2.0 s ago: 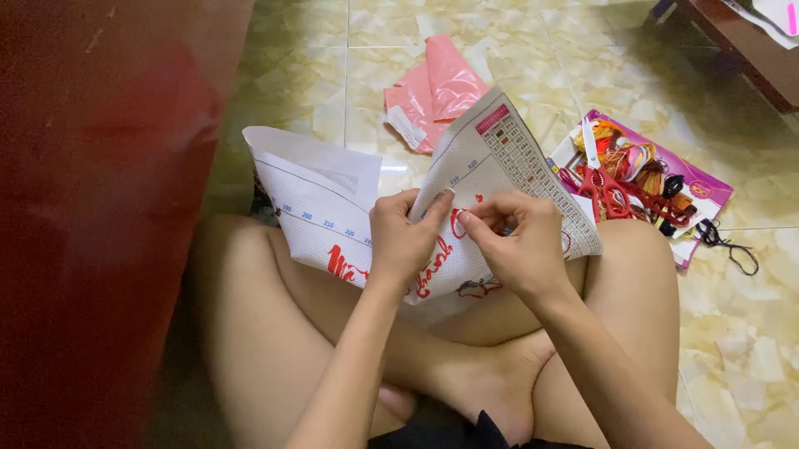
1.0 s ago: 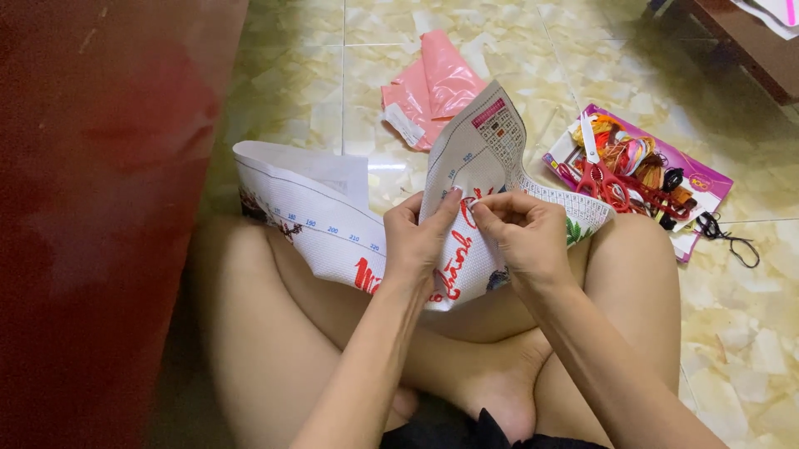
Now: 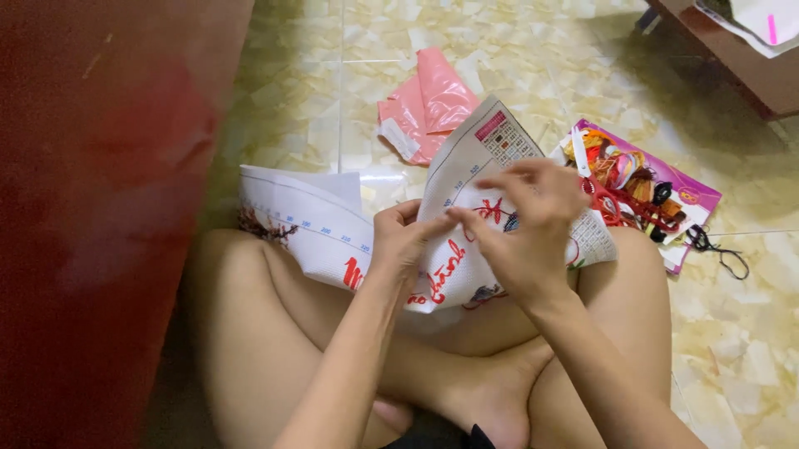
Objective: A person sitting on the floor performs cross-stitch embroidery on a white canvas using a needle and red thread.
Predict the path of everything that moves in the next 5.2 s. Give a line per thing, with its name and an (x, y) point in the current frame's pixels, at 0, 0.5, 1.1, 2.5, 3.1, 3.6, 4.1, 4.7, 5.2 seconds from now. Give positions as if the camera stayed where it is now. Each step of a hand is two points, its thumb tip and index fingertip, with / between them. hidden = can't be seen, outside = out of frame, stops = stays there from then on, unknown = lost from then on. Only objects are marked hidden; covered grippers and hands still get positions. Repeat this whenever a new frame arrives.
white cross-stitch canvas: (437, 239) (439, 271) (385, 221) (372, 215) (410, 226) (415, 221) (418, 218) (425, 225) (427, 229)
needle with red thread: (464, 207) (435, 175) (593, 209) (485, 269) (422, 211) (422, 250) (443, 237) (476, 190) (512, 178)
left hand: (457, 213)/(440, 206) (464, 228)/(460, 228) (379, 203)/(365, 199) (353, 178)/(340, 176) (411, 193)/(402, 189) (409, 192)/(398, 184) (413, 185)/(403, 180) (430, 180)/(423, 182) (430, 186)/(424, 187)
right hand: (448, 204)/(476, 184) (433, 169)/(434, 188) (612, 211)/(610, 203) (494, 270)/(501, 260) (419, 218)/(428, 216) (422, 259)/(424, 257) (444, 250)/(449, 231) (481, 194)/(481, 187) (520, 173)/(517, 177)

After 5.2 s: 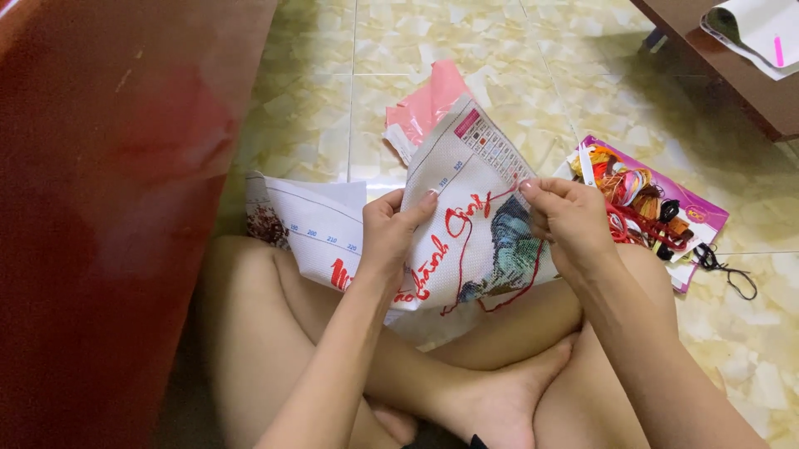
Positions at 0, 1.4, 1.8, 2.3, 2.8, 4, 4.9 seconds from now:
white cross-stitch canvas: (431, 237) (439, 232) (438, 232) (438, 235) (438, 233) (441, 243) (440, 256)
needle with red thread: (516, 188) (487, 203) (474, 201) (470, 203) (469, 203) (473, 206) (478, 210)
left hand: (434, 195)/(428, 196) (437, 191)/(436, 192) (444, 190)/(443, 192) (443, 192)/(441, 192) (444, 191)/(441, 191) (459, 190)/(455, 191) (471, 228)/(461, 216)
right hand: (523, 184)/(521, 188) (496, 207)/(484, 212) (475, 198)/(477, 208) (472, 198)/(472, 208) (471, 200)/(474, 207) (477, 206)/(479, 209) (482, 210)/(485, 205)

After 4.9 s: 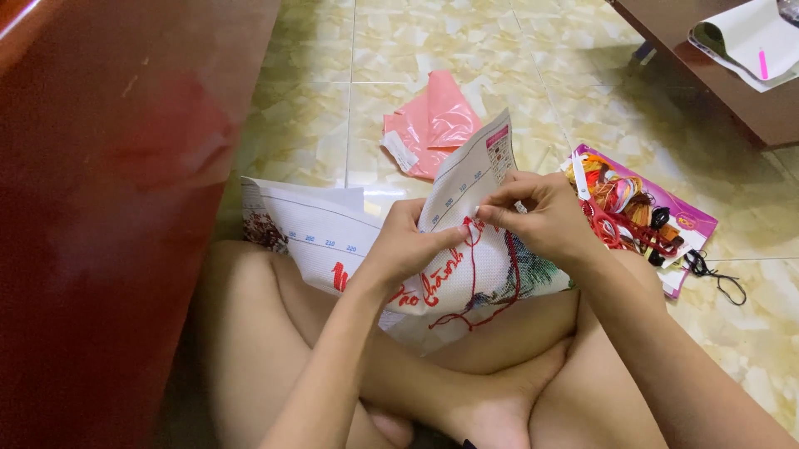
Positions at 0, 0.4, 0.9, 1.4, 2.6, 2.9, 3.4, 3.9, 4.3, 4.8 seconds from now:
needle with red thread: (474, 215) (475, 215) (478, 221) (480, 222) (494, 219) (493, 219) (490, 212) (487, 206) (500, 208) (499, 213)
left hand: (467, 232)/(458, 220) (468, 229)/(456, 222) (463, 212)/(455, 221) (469, 206)/(459, 219) (470, 225)/(469, 219) (467, 228)/(470, 219) (462, 226)/(465, 218) stops
right hand: (478, 214)/(481, 209) (484, 213)/(477, 212) (482, 219)/(480, 220) (483, 224)/(480, 222) (484, 221)/(483, 220) (484, 223)/(483, 220) (486, 219)/(482, 214) (493, 205)/(488, 211) (504, 209)/(502, 210) (502, 212)/(501, 219)

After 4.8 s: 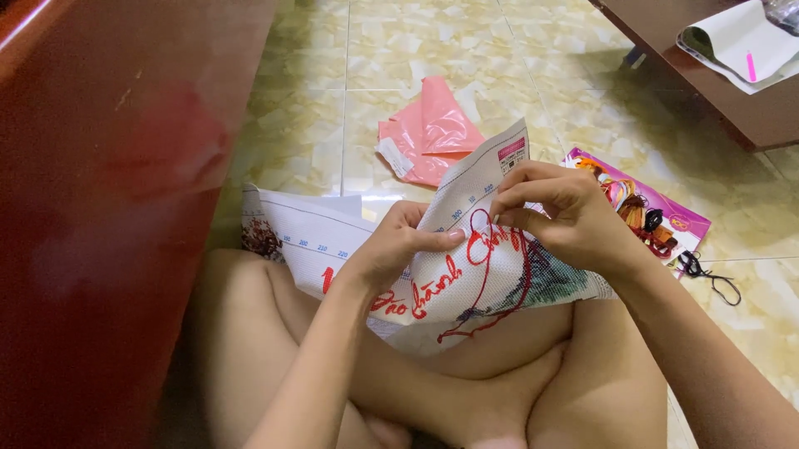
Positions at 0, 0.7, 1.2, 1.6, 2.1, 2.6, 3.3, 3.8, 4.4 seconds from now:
left hand: (457, 235)/(462, 230) (456, 235)/(462, 230) (458, 236)/(462, 232) (472, 255)/(472, 242) (472, 246)/(466, 235) (465, 237)/(469, 230) (466, 241)/(470, 234) (466, 234)/(470, 227) (458, 236)/(461, 232)

